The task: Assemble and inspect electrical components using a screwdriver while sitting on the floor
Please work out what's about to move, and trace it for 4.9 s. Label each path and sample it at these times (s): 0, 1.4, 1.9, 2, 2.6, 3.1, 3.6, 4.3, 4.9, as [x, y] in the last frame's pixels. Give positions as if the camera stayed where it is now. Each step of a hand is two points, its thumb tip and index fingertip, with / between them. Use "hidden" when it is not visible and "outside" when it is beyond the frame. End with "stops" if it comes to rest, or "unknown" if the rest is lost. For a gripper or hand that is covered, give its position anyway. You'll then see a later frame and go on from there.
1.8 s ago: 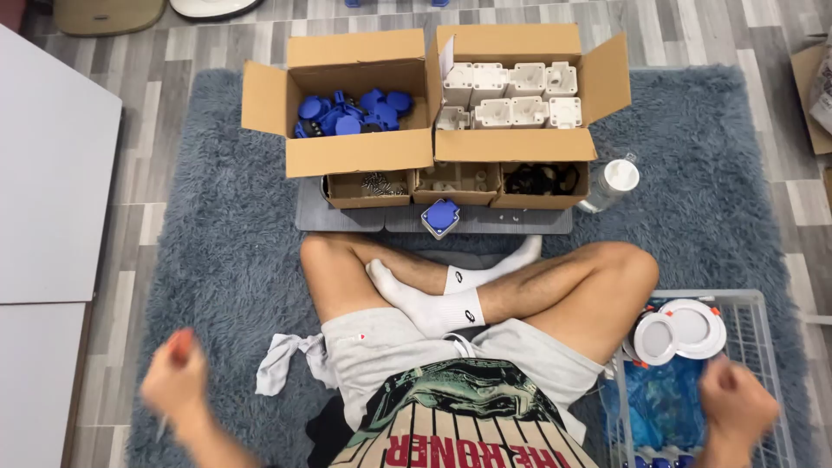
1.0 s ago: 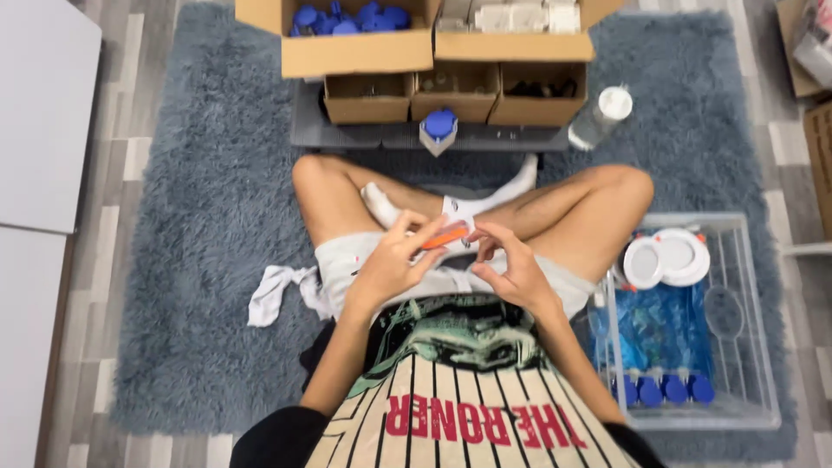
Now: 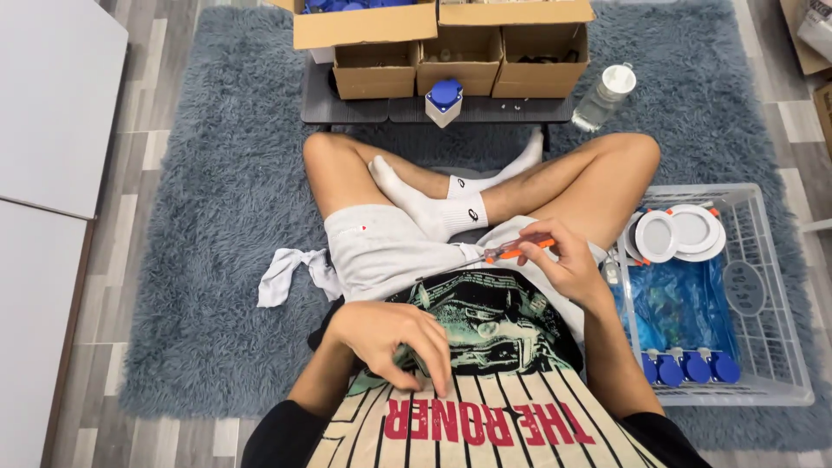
orange-handled screwdriver: [507, 252] [497, 267] [488, 269] [489, 267] [499, 276] [507, 250] stops
assembled blue and white socket: [443, 101] [443, 101] [443, 101] [443, 101] [443, 101] [450, 109] [492, 222] [484, 248] [484, 243]
left hand: [414, 389]/[440, 394] [407, 111]/[420, 118] [421, 126]/[416, 135] [421, 123]/[417, 133] [424, 119]/[411, 107] [461, 126]/[441, 91] [507, 253]/[493, 203] [460, 255]/[466, 220] [458, 264]/[459, 221]
right hand: [525, 249]/[523, 236] [527, 276]/[527, 269] [516, 284]/[515, 267] [517, 281]/[514, 263] [520, 286]/[516, 279] [523, 265]/[522, 245] [484, 252]/[512, 199] [484, 274]/[497, 220] [488, 277]/[499, 210]

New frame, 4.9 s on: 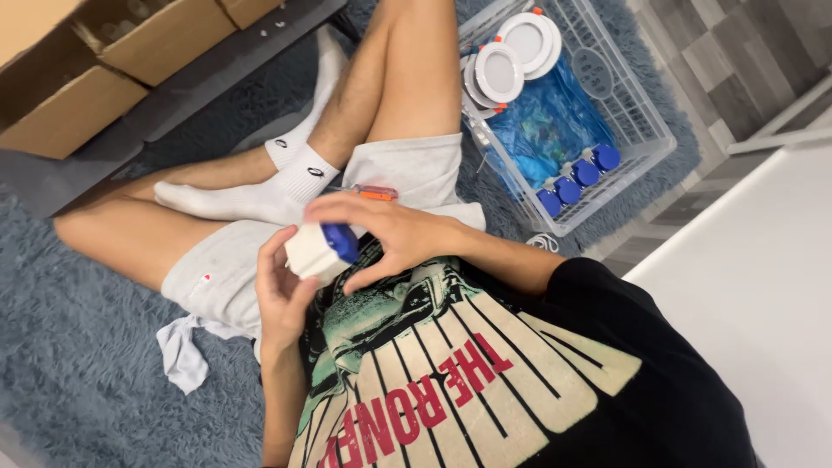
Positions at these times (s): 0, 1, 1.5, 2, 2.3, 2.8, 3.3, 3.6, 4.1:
assembled blue and white socket: [322, 251] [288, 294] [295, 301] [392, 171] [572, 69] [611, 106] [606, 131] [605, 133] [613, 144]
left hand: [317, 282]/[289, 228] [342, 286]/[303, 253] [345, 287]/[300, 246] [350, 351]/[323, 295] [332, 428]/[369, 404] outside/[409, 445] outside/[433, 463] outside/[429, 463] outside
right hand: [349, 290]/[303, 217] [346, 264]/[313, 217] [349, 279]/[314, 242] [437, 166]/[414, 121] [570, 75]/[584, 33] [611, 107]/[618, 82] [608, 133]/[609, 109] [605, 133]/[606, 110] [615, 146]/[613, 120]

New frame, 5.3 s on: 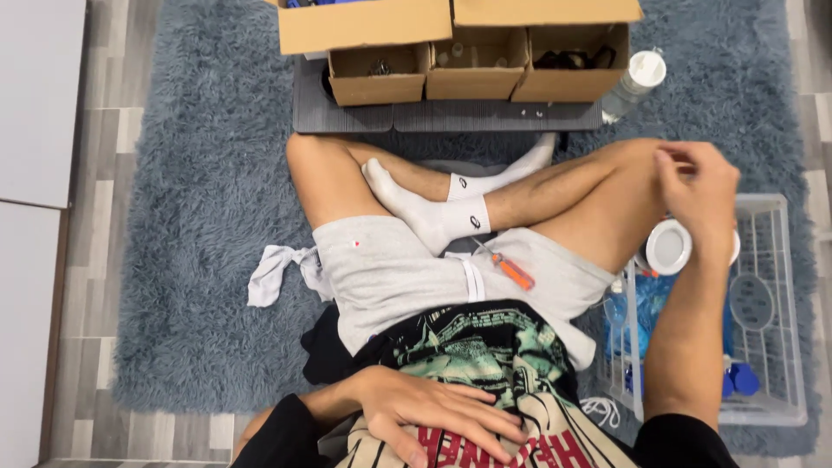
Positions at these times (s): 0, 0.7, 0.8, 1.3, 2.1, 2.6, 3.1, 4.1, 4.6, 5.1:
blue socket cap with black terminal block: hidden hidden hidden [366, 3] [366, 3] [370, 14] [368, 22] [399, 98] [421, 129] [431, 133]
left hand: [421, 467]/[496, 451] [422, 373]/[497, 362] [430, 357]/[503, 337] [420, 288]/[483, 237] [384, 164]/[417, 141] [407, 168]/[415, 150] [408, 166]/[416, 150] [406, 144]/[366, 98] [433, 144]/[413, 106] [442, 147]/[429, 116]
right hand: [664, 158]/[667, 146] [518, 129]/[515, 119] [479, 91]/[474, 88] [363, 19]/outside [388, 2]/outside [374, 43]/[379, 23] [380, 47]/[379, 23] [422, 109]/[410, 85] [454, 138]/[446, 120] [527, 78]/[534, 93]

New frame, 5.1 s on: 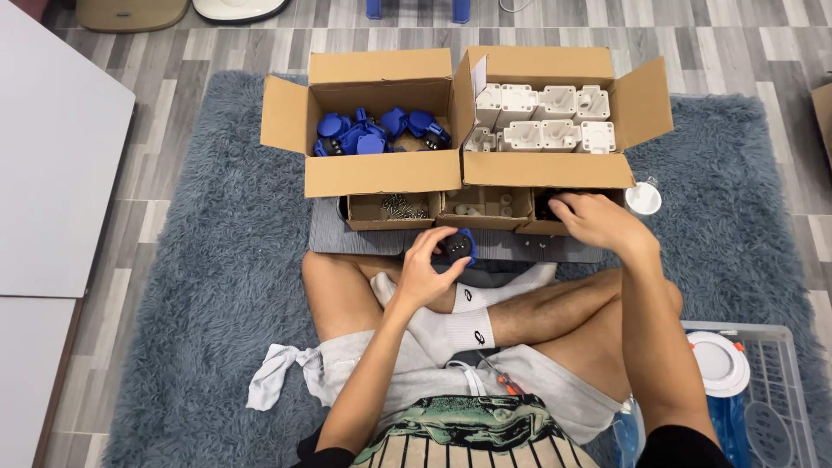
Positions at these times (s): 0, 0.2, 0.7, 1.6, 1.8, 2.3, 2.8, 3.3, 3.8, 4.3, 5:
blue socket cap with black terminal block: [459, 247] [463, 249] [464, 245] [463, 246] [463, 246] [464, 245] [465, 246] [463, 246] [474, 242] stops
black rubber gasket: hidden hidden hidden hidden hidden hidden hidden [571, 211] [552, 237] [487, 265] [471, 249]
left hand: [468, 260]/[457, 230] [469, 261]/[458, 235] [472, 258]/[464, 232] [472, 259]/[464, 231] [472, 258]/[465, 231] [472, 258]/[465, 230] [471, 259]/[465, 231] [471, 259]/[465, 231] [471, 256]/[463, 234] [478, 266]/[482, 258] [459, 247]/[465, 248]
right hand: [553, 202]/[557, 208] [555, 195]/[565, 204] [542, 202]/[566, 192] [565, 207]/[579, 194] [562, 204]/[570, 196] [574, 197]/[572, 191] [572, 200]/[569, 192] [573, 199]/[570, 194] [550, 230]/[554, 221] [502, 257]/[507, 239] [483, 254]/[483, 250]

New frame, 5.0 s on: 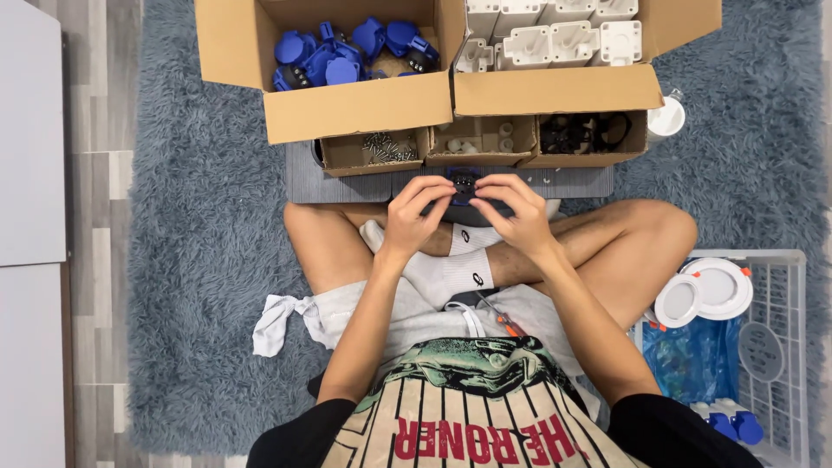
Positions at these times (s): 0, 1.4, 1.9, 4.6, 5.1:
left hand: [449, 191]/[455, 192] [451, 191]/[452, 194] [451, 200]/[450, 203] [469, 216]/[444, 180] [466, 217]/[449, 180]

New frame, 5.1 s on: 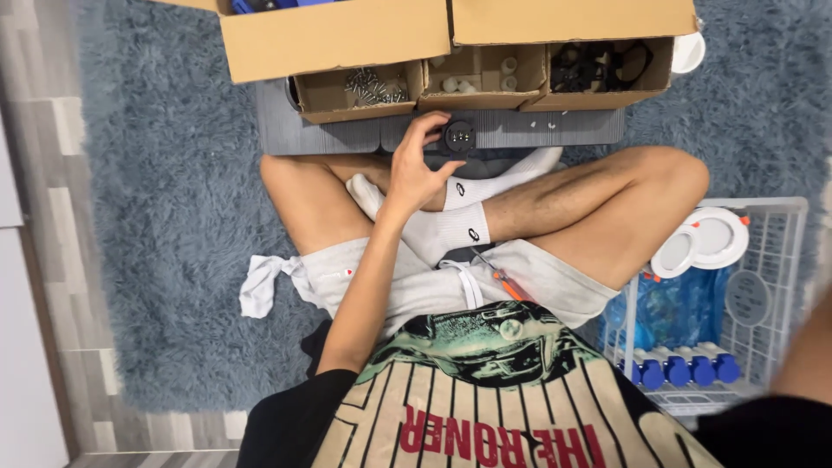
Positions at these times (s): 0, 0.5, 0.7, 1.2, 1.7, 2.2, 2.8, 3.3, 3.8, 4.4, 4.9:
blue socket cap with black terminal block: [458, 135] [459, 126] [455, 135] [443, 133] [417, 135] [454, 163] [463, 168] [437, 184] [397, 171] stops
black rubber gasket: [458, 138] [459, 129] [456, 138] [442, 137] [419, 133] hidden hidden hidden hidden hidden hidden
white plastic socket housing: outside outside outside outside [514, 83] [484, 168] [496, 168] [469, 178] [427, 163] stops
left hand: [466, 161]/[447, 120] [462, 155]/[446, 109] [461, 161]/[444, 117] [456, 163]/[428, 115] [436, 163]/[407, 117] [467, 185]/[451, 140] [478, 194]/[462, 141] [456, 186]/[454, 144] [409, 161]/[413, 136] [396, 153]/[415, 142] [392, 150]/[412, 140]

